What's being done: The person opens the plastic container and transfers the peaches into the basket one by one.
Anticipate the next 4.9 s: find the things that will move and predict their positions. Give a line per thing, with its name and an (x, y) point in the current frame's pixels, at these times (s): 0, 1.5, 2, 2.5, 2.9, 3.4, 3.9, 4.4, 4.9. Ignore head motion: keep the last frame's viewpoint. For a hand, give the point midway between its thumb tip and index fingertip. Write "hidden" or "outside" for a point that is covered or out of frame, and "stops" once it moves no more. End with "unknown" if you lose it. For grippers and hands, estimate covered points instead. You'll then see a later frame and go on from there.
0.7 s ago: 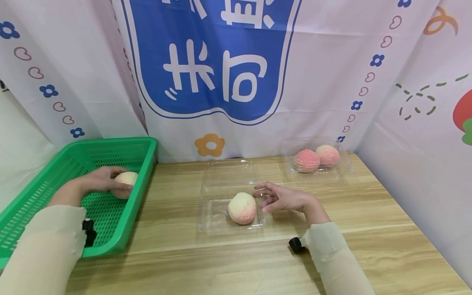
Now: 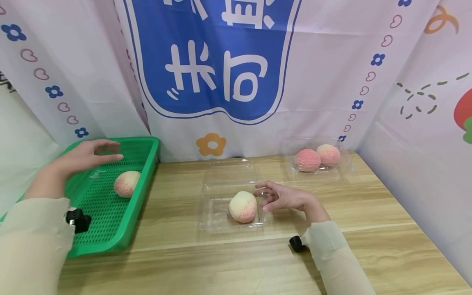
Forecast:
cream and pink peach: (243, 206) (243, 206) (243, 206) (243, 206) (243, 208) (244, 208) (244, 210) (236, 210) (213, 205)
left hand: (117, 151) (213, 186) (229, 195) (235, 198) (238, 201) (240, 204) (241, 207) (233, 207) (210, 204)

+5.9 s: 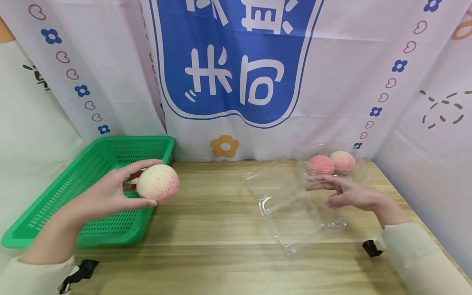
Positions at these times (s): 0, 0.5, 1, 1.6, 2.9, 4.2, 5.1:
cream and pink peach: (158, 184) (127, 176) (119, 179) (120, 195) (130, 212) hidden (124, 218)
clear plastic clamshell container: (290, 206) (311, 213) (318, 213) (328, 221) (343, 234) stops
left hand: (155, 183) (123, 175) (113, 178) (115, 192) (128, 207) (214, 158) (265, 162)
right hand: (309, 190) (330, 194) (337, 200) (343, 202) (362, 187) (371, 159) (365, 151)

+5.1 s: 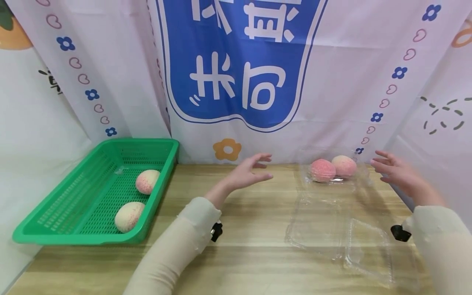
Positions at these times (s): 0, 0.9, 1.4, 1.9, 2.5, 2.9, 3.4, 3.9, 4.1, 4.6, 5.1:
clear plastic clamshell container: (333, 170) (333, 170) (333, 170) (332, 170) (328, 168) (325, 164) (319, 159) (300, 160) (292, 161) (270, 169) (257, 183)
deep pink peach: (322, 170) (322, 170) (322, 170) (322, 170) (318, 170) (314, 166) (308, 162) (290, 164) (281, 166) (261, 176) (248, 190)
cream and pink peach: (344, 167) (344, 167) (344, 167) (343, 167) (339, 167) (336, 161) (331, 156) (311, 156) (303, 157) (283, 164) (270, 179)
left hand: (266, 165) (286, 171) (296, 172) (298, 171) (295, 172) (291, 170) (282, 165) (262, 168) (253, 170) (233, 178) (217, 191)
right hand: (366, 156) (353, 164) (351, 168) (349, 170) (344, 169) (342, 163) (336, 158) (318, 159) (309, 159) (289, 166) (275, 180)

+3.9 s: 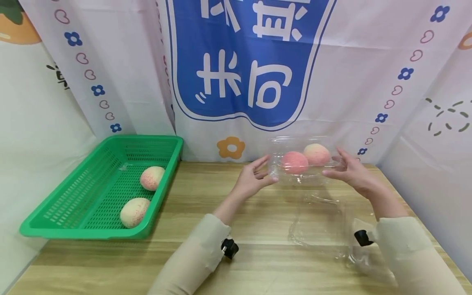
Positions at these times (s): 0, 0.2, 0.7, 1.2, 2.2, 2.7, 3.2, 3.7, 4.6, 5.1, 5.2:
clear plastic clamshell container: (305, 159) (297, 160) (275, 167) (261, 181) (247, 201) (242, 204) stops
deep pink peach: (295, 163) (285, 165) (266, 175) (253, 188) (240, 205) (235, 207) stops
cream and pink peach: (316, 156) (308, 156) (288, 163) (275, 178) (263, 194) (260, 197) stops
left hand: (267, 166) (258, 168) (238, 176) (222, 189) (204, 208) (199, 211) (198, 214) (197, 214) (199, 216) (199, 219) (199, 220)
right hand: (323, 158) (313, 158) (295, 165) (280, 179) (270, 202) (266, 206) (265, 208) (263, 205) (210, 214) (207, 217) (207, 216)

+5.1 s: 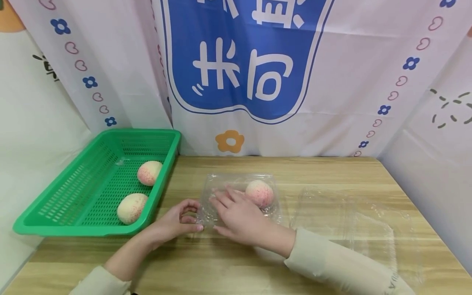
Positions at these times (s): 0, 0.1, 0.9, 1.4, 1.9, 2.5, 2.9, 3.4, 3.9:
right hand: (206, 213) (206, 213) (202, 212) (202, 212) (206, 213) (242, 209) (254, 206) (258, 206) (260, 206)

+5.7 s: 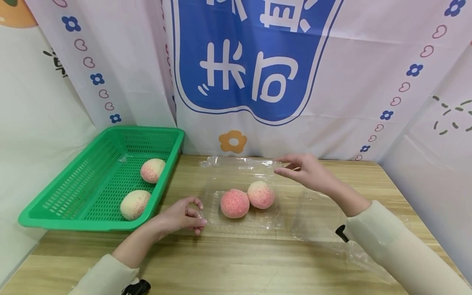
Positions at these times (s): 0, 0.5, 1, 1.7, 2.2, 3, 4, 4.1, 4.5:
clear plastic clamshell container: (243, 193) (243, 190) (244, 186) stops
right hand: (269, 168) (270, 154) (270, 145) (270, 147) (270, 151) (269, 152) (275, 178) (274, 182) (271, 189)

